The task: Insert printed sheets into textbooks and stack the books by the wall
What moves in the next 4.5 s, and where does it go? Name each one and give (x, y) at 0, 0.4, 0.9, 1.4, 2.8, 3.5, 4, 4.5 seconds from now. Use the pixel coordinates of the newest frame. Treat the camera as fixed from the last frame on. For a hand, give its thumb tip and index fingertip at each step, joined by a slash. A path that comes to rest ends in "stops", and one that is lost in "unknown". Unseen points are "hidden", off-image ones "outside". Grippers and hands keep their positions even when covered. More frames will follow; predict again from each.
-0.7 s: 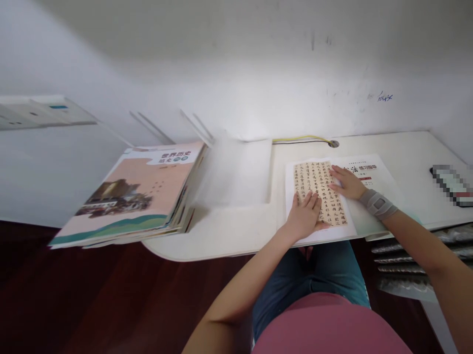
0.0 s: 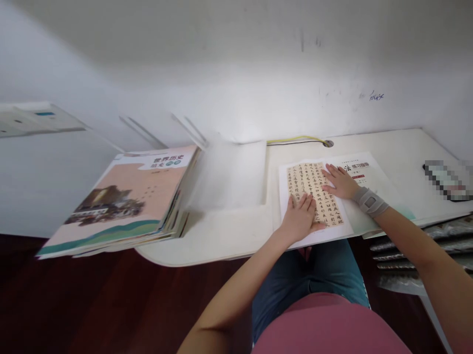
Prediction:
white and teal calligraphy book in clear cover: (340, 195) (339, 196) (340, 195) (339, 198) (328, 183) (322, 195) stops
left hand: (325, 221)/(316, 200) (323, 222)/(316, 200) (284, 215)/(277, 199) (273, 199)/(271, 184) (333, 193)/(331, 174) (325, 210)/(319, 189) (291, 172)/(285, 169) (284, 167)/(280, 164)
right hand: (323, 187)/(321, 171) (321, 189)/(319, 172) (324, 212)/(325, 187) (327, 241)/(328, 213) (367, 177)/(365, 167) (341, 208)/(336, 193) (351, 164)/(354, 170) (351, 163)/(355, 167)

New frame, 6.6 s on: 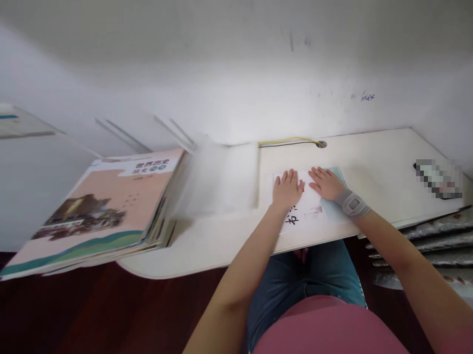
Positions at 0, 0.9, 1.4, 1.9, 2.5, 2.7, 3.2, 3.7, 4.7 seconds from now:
white and teal calligraphy book in clear cover: (310, 198) (315, 197) (312, 194) (308, 192) (311, 197) (312, 197) (312, 198) (320, 198) (370, 147)
left hand: (300, 182)/(296, 172) (270, 171)/(270, 170) (278, 169)/(275, 155) (273, 170)/(272, 163) (279, 174)/(275, 174) (282, 172)/(280, 170) (298, 183)/(297, 172) (305, 184)/(300, 172) (303, 236)/(305, 215)
right hand: (312, 183)/(310, 172) (330, 175)/(329, 168) (321, 168)/(318, 164) (341, 158)/(341, 152) (336, 165)/(338, 166) (336, 166)/(339, 166) (333, 176)/(329, 172) (337, 217)/(326, 213) (384, 162)/(375, 156)

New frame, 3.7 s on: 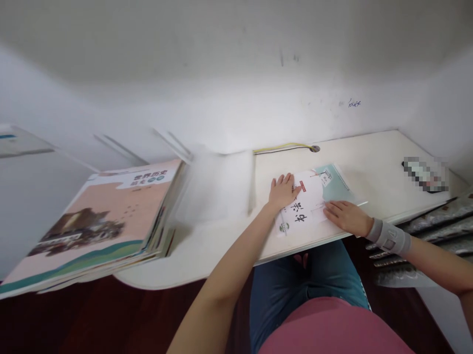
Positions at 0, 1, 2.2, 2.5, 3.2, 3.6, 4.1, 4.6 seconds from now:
white and teal calligraphy book in clear cover: (314, 199) (361, 148) stops
pink history textbook: (96, 218) (96, 218) (96, 218) (96, 218) (96, 218) (104, 218) (110, 215) (191, 209)
clear plastic book cover: (214, 187) (214, 187) (218, 174) (290, 150) (305, 196) stops
left hand: (300, 187)/(295, 176) (301, 237)/(302, 217) (247, 185)/(255, 189) (257, 178)/(279, 168) (193, 242)/(200, 229) (152, 234)/(125, 232) (93, 238)/(95, 232) unknown
right hand: (333, 217)/(323, 214) (374, 162)/(366, 157) (287, 216)/(291, 189) unknown

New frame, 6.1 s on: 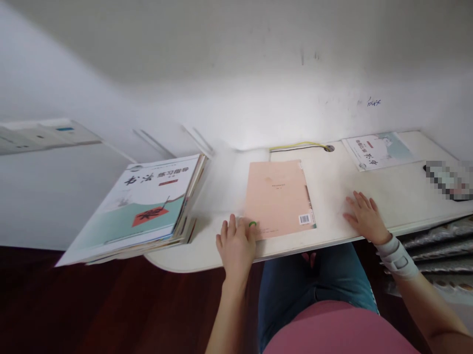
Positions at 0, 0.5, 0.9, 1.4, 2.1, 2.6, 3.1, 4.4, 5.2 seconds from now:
pink history textbook: (278, 200) (278, 198) (295, 194) (297, 197) (300, 197) (300, 197) (300, 198) (299, 206) (298, 205)
left hand: (252, 226)/(246, 218) (295, 216)/(293, 195) (330, 221)/(335, 201) (334, 225)/(338, 209) (350, 221)/(347, 206) (349, 222)/(345, 206) (355, 220)/(351, 207) (347, 215)/(335, 192) (348, 221)/(342, 197)
right hand: (347, 213)/(348, 199) (346, 212)/(345, 202) (339, 208)/(342, 220) (356, 207)/(359, 195) (362, 206)/(356, 197) (353, 211)/(352, 201) (357, 208)/(352, 200) (354, 211)/(354, 200) (363, 206)/(355, 200)

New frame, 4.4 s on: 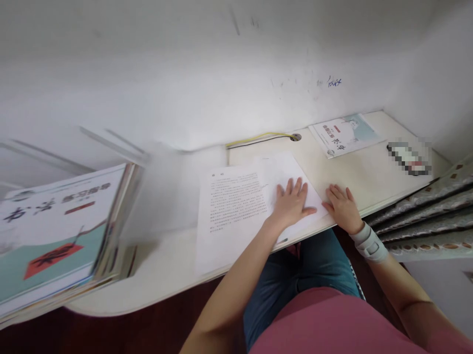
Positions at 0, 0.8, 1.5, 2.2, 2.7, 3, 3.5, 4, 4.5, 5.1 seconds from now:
left hand: (318, 208)/(306, 185) (319, 214)/(313, 189) (321, 208)/(312, 186) (311, 192)/(312, 180) (308, 178)/(303, 163) (308, 177)/(304, 164) (302, 170)/(303, 162) (303, 170)/(303, 159) (320, 213)/(309, 186) (320, 211)/(306, 182)
right hand: (326, 201)/(325, 190) (334, 196)/(326, 190) (333, 193)/(326, 188) (324, 199)/(317, 191) (324, 200)/(317, 192) (319, 189)/(314, 180) (305, 162)/(304, 162) (312, 162)/(304, 155) (336, 198)/(332, 185) (334, 204)/(332, 190)

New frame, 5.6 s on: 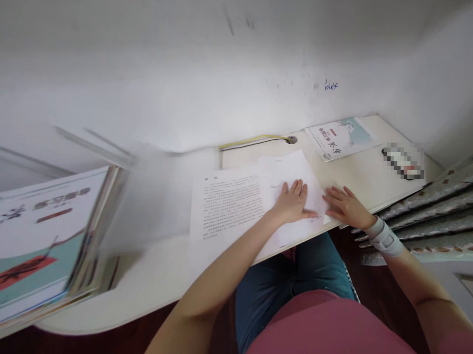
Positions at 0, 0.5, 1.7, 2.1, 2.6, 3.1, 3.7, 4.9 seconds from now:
pink history textbook: (262, 207) (263, 207) (266, 206) (268, 206) (278, 204) (276, 205) (286, 205) (282, 205)
clear plastic book cover: (287, 200) (287, 200) (275, 202) (271, 205) (277, 204) (269, 208) (266, 210) (260, 216)
left hand: (318, 213)/(307, 185) (319, 210)/(305, 184) (317, 214)/(305, 185) (322, 214)/(310, 184) (263, 204)/(255, 186) (199, 218)/(196, 206) (228, 240)/(233, 218) (183, 240)/(179, 225)
right hand: (329, 212)/(323, 198) (327, 213)/(321, 198) (321, 207)/(316, 189) (323, 210)/(318, 190) (329, 204)/(321, 188) (313, 214)/(307, 198) (318, 214)/(310, 197) (310, 221)/(305, 202)

